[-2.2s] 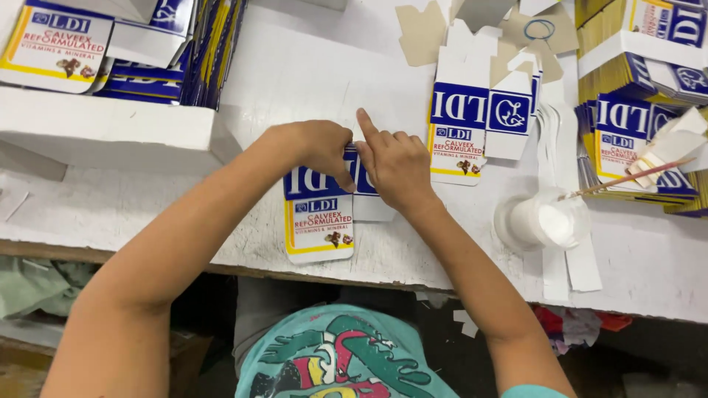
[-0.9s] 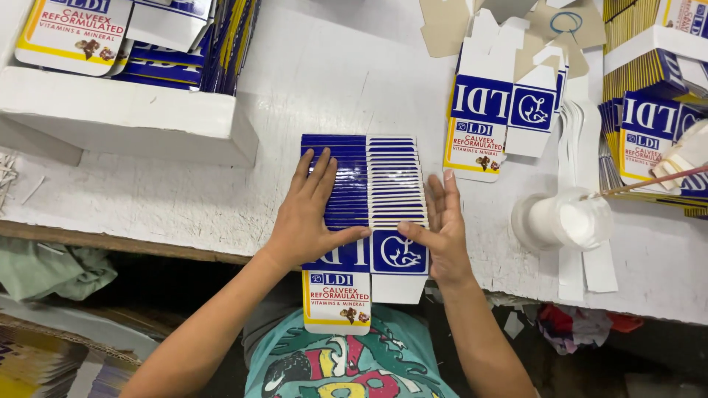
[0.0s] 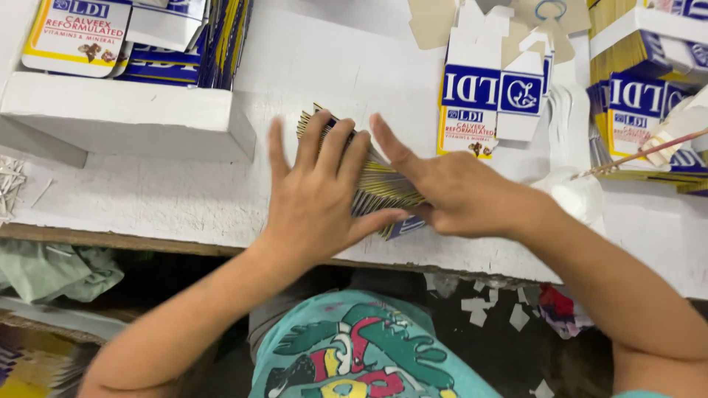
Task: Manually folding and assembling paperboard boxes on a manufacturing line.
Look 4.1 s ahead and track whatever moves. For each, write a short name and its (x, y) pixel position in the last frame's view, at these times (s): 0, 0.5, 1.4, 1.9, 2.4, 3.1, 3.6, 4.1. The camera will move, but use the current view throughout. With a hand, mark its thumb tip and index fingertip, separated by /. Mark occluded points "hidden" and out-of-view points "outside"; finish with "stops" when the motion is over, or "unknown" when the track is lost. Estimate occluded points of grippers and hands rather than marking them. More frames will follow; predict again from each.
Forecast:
stack of folded blue LDI cartons: (371, 182) (375, 196) (338, 114) (274, 141) (181, 148) (161, 49) (174, 45) (172, 56)
white paper-wrapped block: (146, 3) (146, 3) (146, 3) outside outside outside outside outside
left hand: (400, 207)/(352, 124) (405, 212)/(368, 174) (264, 83)/(284, 112) outside outside outside outside outside
right hand: (415, 216)/(379, 120) (413, 202)/(405, 96) (392, 115)/(430, 81) (332, 115)/(362, 78) (233, 120)/(276, 75) outside outside (218, 23)/outside

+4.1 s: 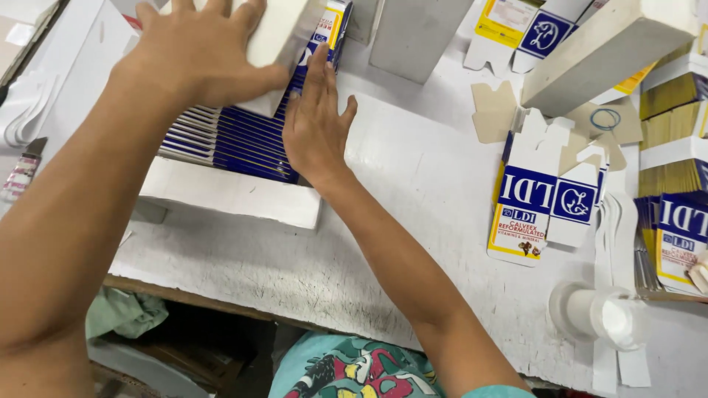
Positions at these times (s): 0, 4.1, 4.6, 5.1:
stack of folded blue LDI cartons: (243, 124) (324, 153) stops
white paper-wrapped block: (260, 50) (288, 121) stops
right hand: (292, 95)/(323, 47) (365, 248)/(372, 215) (320, 378)/(324, 348) (315, 313)/(312, 272)

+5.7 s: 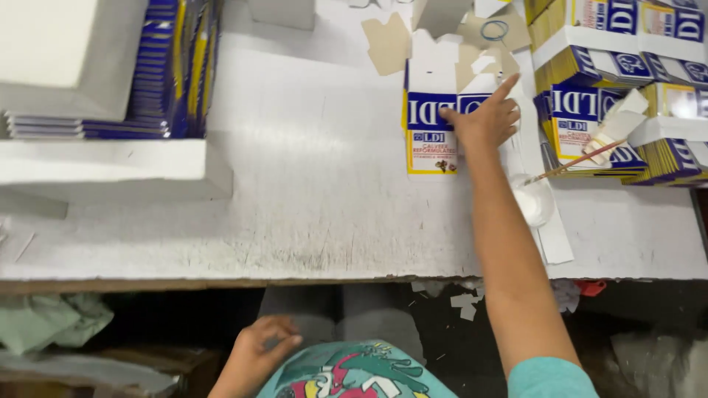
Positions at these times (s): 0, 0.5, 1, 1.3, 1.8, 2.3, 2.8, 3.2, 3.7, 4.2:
single LDI carton with open flaps: (451, 112) (395, 214) (365, 324) (372, 253) (372, 240) (377, 242) (373, 248) (370, 250) (366, 248) (376, 267)
left hand: (296, 342)/(290, 342) (242, 236)/(271, 184) (311, 253)/(350, 271) (328, 236)/(338, 220) (353, 236)/(347, 205) (367, 245)/(350, 210) (365, 255)/(343, 219) (365, 260)/(342, 223) (365, 259)/(336, 222) (353, 245)/(348, 227)
right hand: (445, 113)/(523, 74) (456, 188)/(523, 134) (421, 269)/(408, 232) (409, 249)/(433, 198) (498, 241)/(530, 209) (500, 227)/(525, 211) (511, 231)/(518, 215) (427, 230)/(418, 216) (371, 237)/(355, 219) (426, 235)/(445, 206)

